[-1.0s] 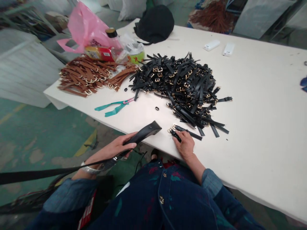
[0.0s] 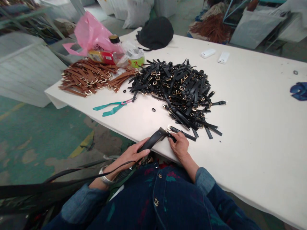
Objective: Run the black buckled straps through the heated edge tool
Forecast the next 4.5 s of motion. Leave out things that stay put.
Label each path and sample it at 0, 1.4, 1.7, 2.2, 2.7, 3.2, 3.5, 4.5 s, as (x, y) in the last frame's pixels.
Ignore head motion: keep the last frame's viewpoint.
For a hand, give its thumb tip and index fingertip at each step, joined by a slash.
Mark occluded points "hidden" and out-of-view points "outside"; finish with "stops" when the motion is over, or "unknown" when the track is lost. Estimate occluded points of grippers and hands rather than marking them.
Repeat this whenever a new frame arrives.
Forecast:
black corded edge tool: (152, 141) (153, 131) (157, 134) (152, 139) (151, 140) (156, 139) (158, 139) hidden
black buckled strap: (172, 137) (171, 137) (173, 138) (173, 139) (173, 139) (177, 138) (177, 139) (176, 142)
left hand: (150, 150)/(152, 138) (152, 140)/(154, 130) (156, 143)/(158, 134) (150, 147)/(152, 137) (148, 149)/(151, 139) (154, 149)/(157, 138) (155, 149)/(159, 137) unknown
right hand: (170, 139)/(171, 134) (170, 139)/(172, 137) (170, 139)/(173, 137) (171, 140)/(171, 138) (172, 140)/(172, 137) (175, 138)/(175, 135) (175, 139)/(175, 137) (174, 142)/(174, 141)

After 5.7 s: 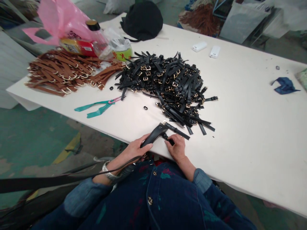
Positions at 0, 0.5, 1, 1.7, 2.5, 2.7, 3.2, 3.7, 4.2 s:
black corded edge tool: (153, 136) (148, 141) (149, 144) (150, 147) (152, 138) (152, 136) (151, 137) (149, 139) (149, 139)
left hand: (152, 145)/(152, 135) (148, 150)/(149, 139) unknown
right hand: (167, 141)/(168, 140) (167, 142)/(168, 141) (167, 140)/(168, 139) (167, 140)/(169, 140) (166, 141)/(169, 141) (166, 142)/(169, 142) (167, 141)/(168, 137) (167, 136)/(167, 139) (171, 137)/(170, 140)

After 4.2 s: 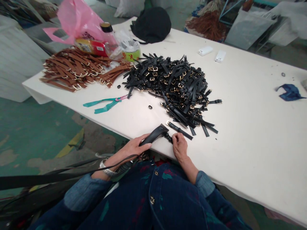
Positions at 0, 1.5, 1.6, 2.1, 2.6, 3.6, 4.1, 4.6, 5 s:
black corded edge tool: (153, 136) (157, 140) (156, 140) (161, 141) (162, 141) (151, 138) (154, 139) (149, 144) (148, 140)
black buckled strap: (170, 139) (178, 143) (177, 144) (178, 144) (179, 144) (173, 145) (173, 145) (173, 145) (174, 142)
left hand: (151, 145)/(154, 136) (154, 148)/(158, 140) (152, 147)/(158, 139) (157, 147)/(162, 142) (158, 146)/(161, 142) (149, 146)/(152, 138) (151, 147)/(154, 140) (147, 152)/(150, 144) (145, 149)/(149, 140)
right hand: (175, 136)/(173, 139) (173, 145)/(171, 141) (171, 148)/(170, 141) (172, 147)/(171, 143) (172, 147)/(170, 143) (172, 147)/(170, 144) (172, 147)/(171, 144) (169, 147)/(168, 142) (173, 145)/(172, 145)

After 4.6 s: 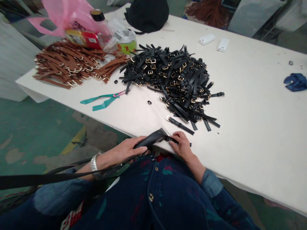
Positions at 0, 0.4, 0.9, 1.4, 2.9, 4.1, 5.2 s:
black corded edge tool: (150, 140) (148, 136) (157, 139) (155, 141) (153, 125) (162, 129) (153, 136)
black buckled strap: (175, 141) (176, 138) (182, 140) (182, 139) (287, 141) stops
black buckled strap: (180, 126) (180, 126) (180, 126) (180, 126) (180, 126) (180, 132) (179, 138)
left hand: (147, 149)/(151, 140) (146, 146)/(150, 137) (155, 147)/(159, 138) (153, 149)/(156, 140) (148, 135)/(147, 132) (161, 135)/(164, 128) (149, 144)/(153, 134)
right hand: (170, 142)/(169, 138) (175, 140)/(173, 141) (178, 141)/(176, 141) (177, 141)/(176, 138) (198, 126)/(199, 122) (181, 134)/(180, 132) (178, 140)/(178, 139)

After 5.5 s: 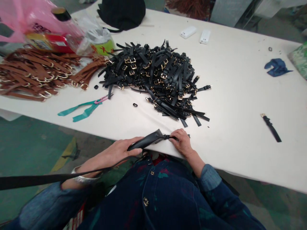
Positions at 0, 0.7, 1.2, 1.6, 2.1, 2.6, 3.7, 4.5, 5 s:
left hand: (143, 149)/(148, 139) (140, 150)/(145, 139) (136, 153)/(142, 143) (140, 155)/(145, 142) (145, 151)/(149, 140) (147, 150)/(151, 138) (143, 154)/(148, 142) (148, 147)/(150, 137) (148, 151)/(152, 140)
right hand: (170, 138)/(169, 138) (166, 139)/(165, 140) (165, 134)/(165, 136) (166, 139)/(162, 137) (167, 139)/(164, 136) (166, 139)/(166, 137) (168, 139)/(166, 137) (170, 139)/(168, 132) (173, 139)/(170, 137)

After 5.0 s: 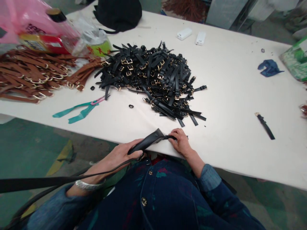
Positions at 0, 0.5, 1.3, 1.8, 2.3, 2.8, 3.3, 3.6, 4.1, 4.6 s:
black corded edge tool: (146, 142) (144, 142) (141, 141) (140, 146) (144, 138) (144, 137) (141, 139) (146, 137) (140, 141) (135, 137)
left hand: (145, 151)/(149, 140) (139, 153)/(143, 140) (138, 151)/(141, 140) (135, 156)/(141, 144) (140, 146)/(145, 137) (141, 144)/(145, 135) (136, 147)/(142, 137) (142, 145)/(145, 135) (136, 149)/(141, 139) (131, 146)/(139, 136)
right hand: (170, 139)/(167, 136) (170, 141)/(169, 142) (170, 138)/(168, 135) (161, 137)/(160, 138) (164, 132)/(162, 133) (164, 131)/(163, 133) (164, 140)/(163, 135) stops

